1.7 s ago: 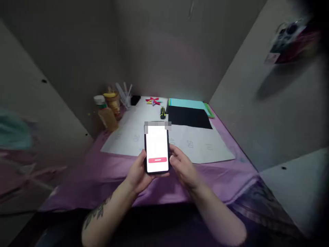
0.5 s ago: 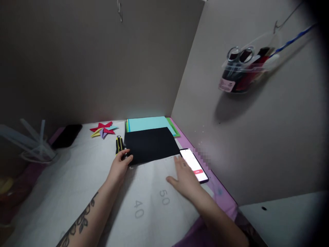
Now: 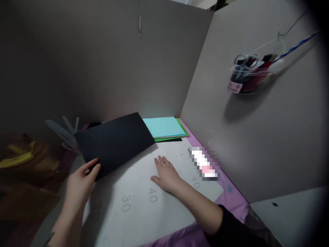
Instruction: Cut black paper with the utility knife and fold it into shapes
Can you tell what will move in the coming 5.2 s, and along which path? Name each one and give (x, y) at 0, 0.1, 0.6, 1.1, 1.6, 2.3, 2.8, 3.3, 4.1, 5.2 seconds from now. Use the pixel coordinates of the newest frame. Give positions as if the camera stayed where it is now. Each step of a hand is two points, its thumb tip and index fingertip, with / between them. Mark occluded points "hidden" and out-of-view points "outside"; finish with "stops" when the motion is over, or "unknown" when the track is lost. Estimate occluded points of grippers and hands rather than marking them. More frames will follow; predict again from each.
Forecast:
black paper sheet: (116, 143) (107, 155) (93, 178) (128, 171) (142, 196) (146, 191) (142, 177) (151, 162) (148, 159) (145, 158)
yellow and black utility knife: (134, 143) (133, 143) (132, 143) (169, 129) stops
left hand: (99, 171)/(94, 165) (94, 179)/(90, 171) (82, 213)/(75, 196) (104, 202)/(105, 181) (99, 195)/(106, 179) (135, 170)/(138, 166) (125, 162)/(126, 151) unknown
right hand: (151, 176)/(154, 158) (142, 169)/(145, 152) (138, 152)/(140, 134) (167, 133)/(168, 127) (189, 184)/(185, 164) (180, 189)/(179, 189) (160, 159)/(162, 157) (163, 153)/(166, 153) (164, 153)/(166, 153) (159, 154)/(162, 157)

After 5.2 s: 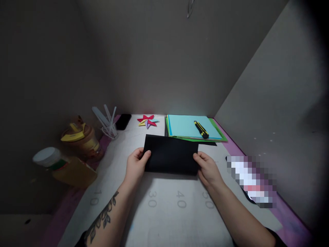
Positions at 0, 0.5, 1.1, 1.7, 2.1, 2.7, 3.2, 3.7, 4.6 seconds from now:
right hand: (193, 154)/(195, 158) (197, 152)/(202, 158) (197, 153)/(202, 158) (197, 153)/(202, 157) (198, 153)/(202, 158) (200, 153)/(200, 154) (203, 152)/(207, 158) (202, 152)/(205, 156) (205, 155)/(206, 146)

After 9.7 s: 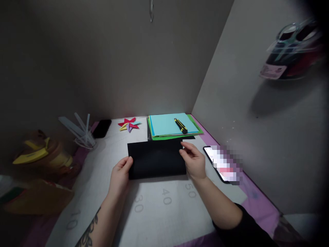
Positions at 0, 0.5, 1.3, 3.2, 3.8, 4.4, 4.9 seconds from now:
black paper sheet: (157, 159) (156, 159) (158, 168) (160, 169) (158, 169) (141, 161) (141, 161)
left hand: (134, 157)/(136, 158) (135, 158)/(136, 158) (135, 171)/(134, 174) (145, 172)/(153, 158) (142, 178)/(149, 163) (139, 187)/(145, 176) (123, 197)/(131, 184)
right hand: (181, 150)/(181, 143) (181, 150)/(181, 143) (172, 155)/(171, 149) (143, 219)/(145, 190) (182, 194)/(184, 178) (141, 200)/(145, 174) (162, 183)/(163, 168)

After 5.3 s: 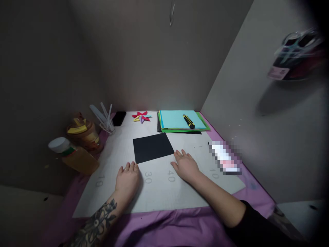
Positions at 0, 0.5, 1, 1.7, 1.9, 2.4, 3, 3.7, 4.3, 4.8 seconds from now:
yellow and black utility knife: (189, 121) (189, 121) (189, 121) (189, 121) (189, 121) (183, 115) (182, 139) (177, 144) stops
left hand: (132, 173)/(136, 166) (144, 172)/(148, 163) (141, 173)/(142, 164) (157, 161)/(156, 147) (155, 155)/(155, 145) (153, 158)/(155, 148) (156, 157)/(156, 150) (158, 157)/(161, 154) (154, 157)/(152, 145) (142, 160)/(141, 150)
right hand: (173, 162)/(176, 152) (157, 168)/(154, 158) (177, 159)/(177, 151) (222, 159)/(233, 150) (200, 132)/(203, 128) (182, 120)/(183, 119) (185, 137)/(184, 144) (176, 138)/(174, 139) (178, 138)/(177, 142) (177, 137)/(177, 140)

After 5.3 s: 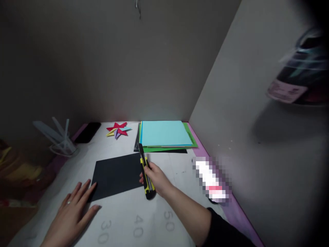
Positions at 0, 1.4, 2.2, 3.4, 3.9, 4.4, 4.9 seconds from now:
yellow and black utility knife: (147, 175) (163, 179) (162, 182) (160, 179) (162, 179) (159, 175) (160, 175)
right hand: (143, 166)/(143, 170) (170, 184)/(165, 172) (166, 184)/(160, 173) (160, 181)/(153, 174) (162, 180)/(155, 173) (160, 176)/(152, 169) (162, 177)/(154, 170)

